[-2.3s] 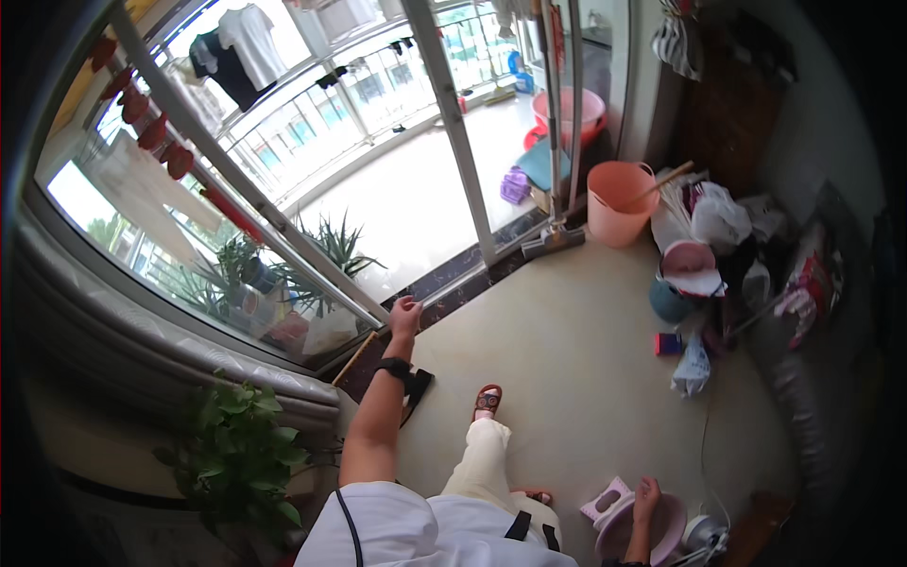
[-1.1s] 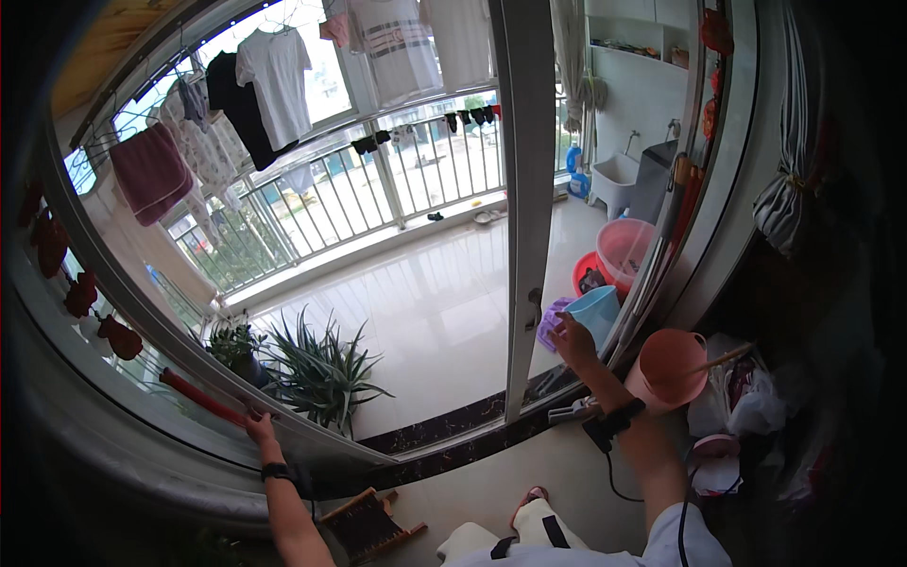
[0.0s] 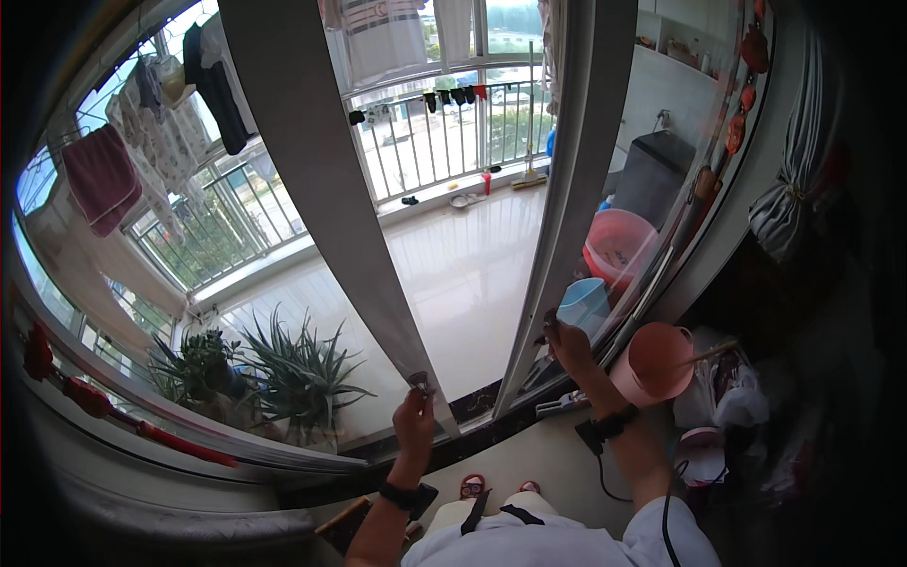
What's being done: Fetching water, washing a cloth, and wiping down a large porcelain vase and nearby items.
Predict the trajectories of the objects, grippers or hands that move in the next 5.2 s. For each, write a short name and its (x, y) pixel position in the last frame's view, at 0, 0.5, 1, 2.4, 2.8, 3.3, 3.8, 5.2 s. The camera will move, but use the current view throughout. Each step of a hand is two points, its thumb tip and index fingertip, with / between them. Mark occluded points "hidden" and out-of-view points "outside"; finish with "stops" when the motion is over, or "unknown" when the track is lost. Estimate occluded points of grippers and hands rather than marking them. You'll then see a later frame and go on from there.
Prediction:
left-hand sliding glass door panel: (234, 269) (329, 233) (331, 238) hidden outside stops
right-hand sliding glass door panel: (631, 227) (634, 229) (603, 240) (575, 408) stops
left hand: (432, 396)/(427, 394) (480, 372)/(476, 371) (480, 372)/(479, 372) outside outside outside outside outside
right hand: (548, 326)/(551, 335) (548, 326)/(554, 331) (511, 348)/(518, 352) outside outside outside outside outside

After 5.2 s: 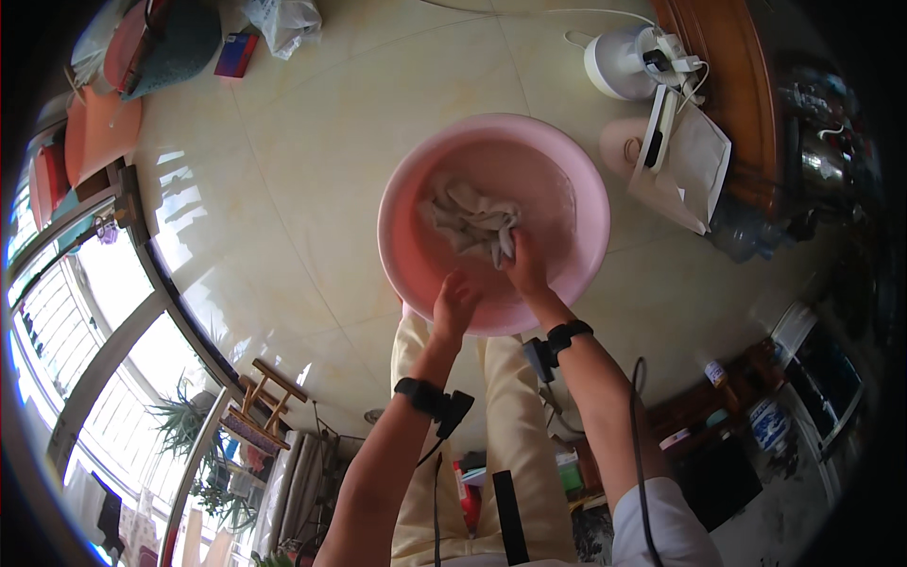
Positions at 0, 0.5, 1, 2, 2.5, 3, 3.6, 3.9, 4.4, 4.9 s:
white cleaning cloth: (475, 223) (487, 271) (487, 240) (495, 269) (500, 229) (497, 272) (496, 273) (490, 236) (488, 286) (510, 269)
left hand: (484, 288)/(466, 268) (491, 258)/(501, 265) (511, 293)/(504, 268) (485, 258)/(492, 258) (455, 244)/(456, 243) (476, 233)/(506, 243) (473, 252)/(478, 252) (455, 246)/(454, 246) (484, 249)/(497, 253) (475, 255)/(483, 254)
right hand: (511, 249)/(521, 228) (493, 314)/(504, 304) (503, 248)/(520, 219) (490, 283)/(499, 287) (528, 228)/(548, 214) (498, 311)/(498, 291) (521, 235)/(524, 246) (509, 253)/(518, 234) (474, 327)/(485, 316) (551, 235)/(542, 239)

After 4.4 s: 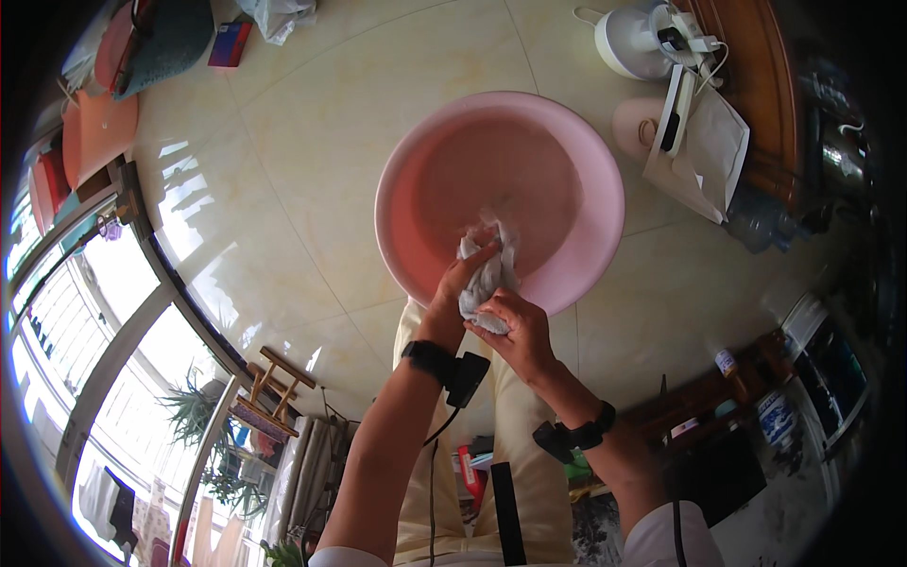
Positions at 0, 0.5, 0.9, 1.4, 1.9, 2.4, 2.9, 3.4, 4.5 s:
white cleaning cloth: (486, 279) (511, 257) (506, 272) (458, 264) (484, 282) (493, 241) (492, 312) (502, 202) (475, 237)
left hand: (482, 238)/(497, 240) (473, 244)/(482, 242) (463, 279)/(471, 266) (491, 325)/(468, 274) (453, 326)/(443, 301) (478, 274)/(492, 275) (515, 402)/(515, 357) (476, 325)/(470, 303) (522, 284)/(507, 258)
right hand: (472, 323)/(483, 310) (555, 221)/(545, 225) (568, 278)/(584, 255) (510, 312)/(515, 285) (567, 322)/(563, 310) (540, 273)/(532, 268) (507, 377)/(535, 317) (549, 224)/(560, 201) (506, 261)/(521, 224)

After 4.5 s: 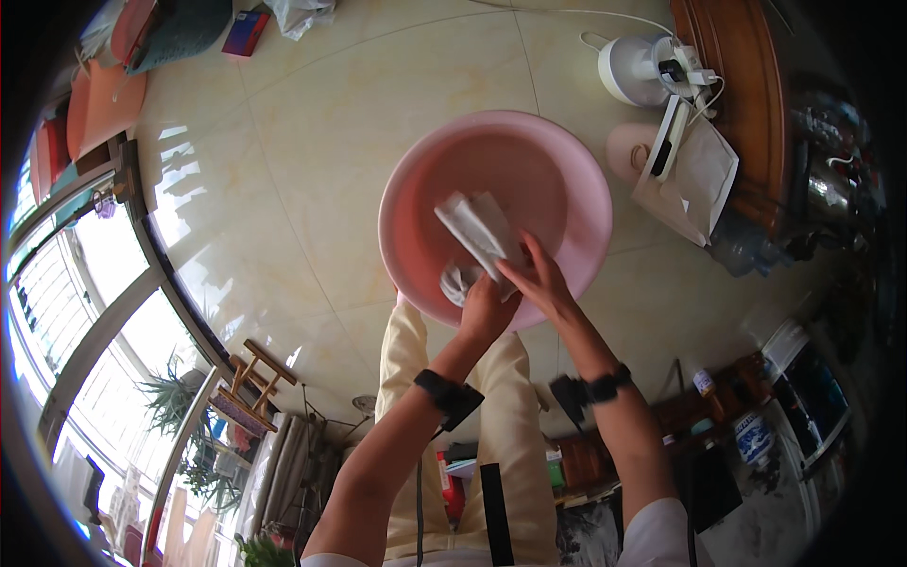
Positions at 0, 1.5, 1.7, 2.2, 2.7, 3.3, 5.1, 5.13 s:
white cleaning cloth: (476, 244) (496, 306) (492, 288) (515, 310) (526, 355) (493, 293) (475, 272) (470, 271)
left hand: (517, 291)/(504, 266) (491, 303)/(513, 306) (516, 307)/(508, 297) (510, 326)/(522, 312) (506, 353)/(561, 362) (519, 314)/(508, 316) (465, 305)/(455, 262) (461, 307)/(452, 263)
right hand: (504, 268)/(521, 235) (490, 267)/(492, 257) (481, 265)/(483, 253) (556, 247)/(514, 212) (556, 286)/(549, 291) (467, 261)/(471, 273) (505, 271)/(512, 259) (497, 274)/(505, 261)

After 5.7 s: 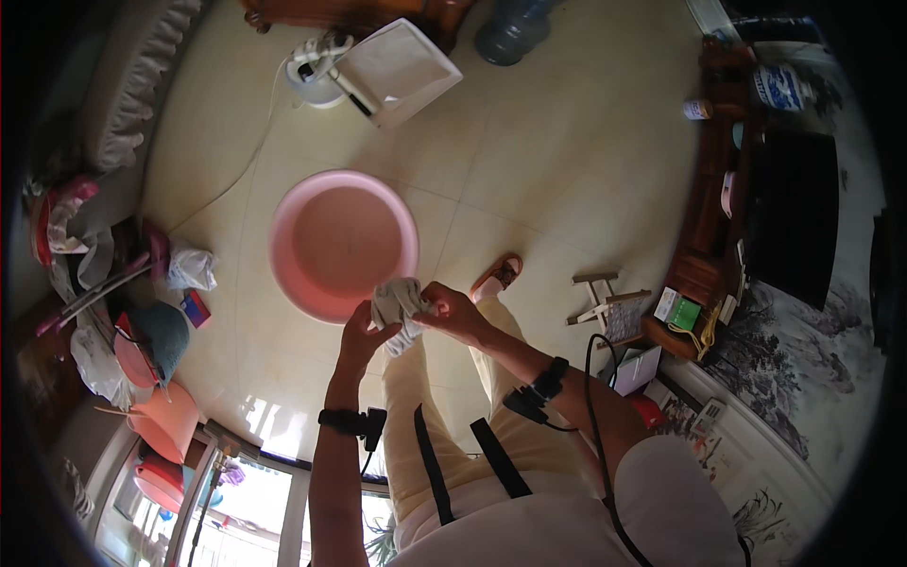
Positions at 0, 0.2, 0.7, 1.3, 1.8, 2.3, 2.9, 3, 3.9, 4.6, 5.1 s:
white cleaning cloth: (398, 310) (453, 293) (699, 240) (764, 150) (773, 91) (777, 75) (791, 64) (793, 63) (791, 77) (787, 67) (788, 70)
left hand: (397, 327)/(384, 299) (433, 291)/(421, 267) (701, 258)/(686, 234) (737, 118)/(724, 98) (771, 78)/(769, 93) (761, 53)/(763, 62) (782, 39)/(783, 40) (786, 41)/(787, 42) (788, 72)/(789, 68) (783, 62)/(786, 66) (787, 64)/(791, 69)
right hand: (414, 319)/(418, 301) (506, 298)/(508, 286) (687, 282)/(693, 257) (791, 208)/(792, 208) (785, 127)/(782, 123) (794, 98)/(791, 97) (801, 92)/(800, 93) (804, 93)/(803, 94) (791, 83)/(796, 89) (789, 65)/(791, 68) (785, 72)/(789, 80)

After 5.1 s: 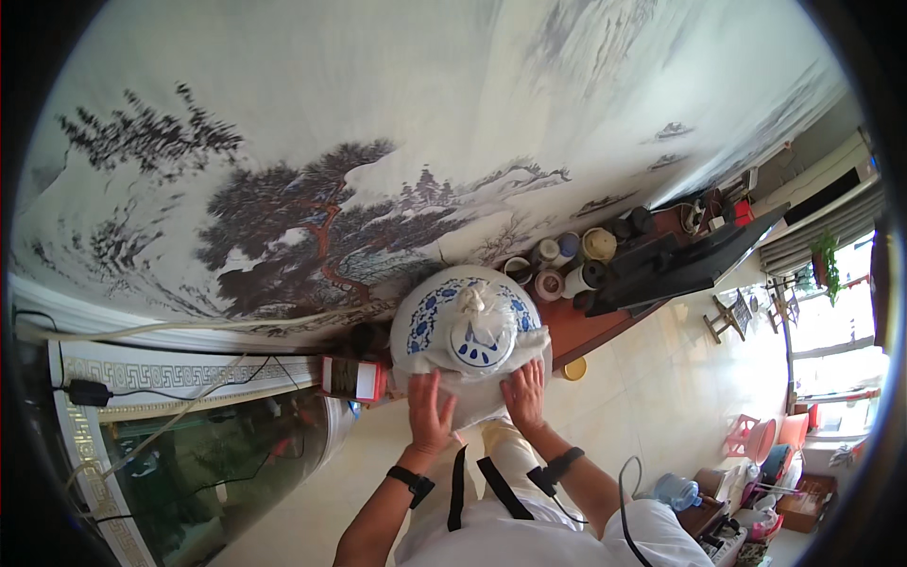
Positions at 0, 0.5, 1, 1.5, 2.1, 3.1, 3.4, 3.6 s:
white cleaning cloth: (479, 386) (523, 334) (494, 287) (525, 318) (517, 326) (503, 311) (518, 326) (535, 354)
left hand: (454, 395)/(437, 372) (438, 375)/(419, 358) (446, 354)/(427, 334) (445, 354)/(422, 334) (446, 356)/(420, 334) (418, 374)/(387, 359) (411, 380)/(384, 366) (410, 376)/(382, 361)
right hand: (501, 384)/(508, 363) (501, 302)/(492, 285) (474, 316)/(452, 300) (503, 298)/(494, 282) (483, 311)/(476, 286) (468, 287)/(456, 272) (500, 296)/(490, 288) (520, 348)/(520, 334)

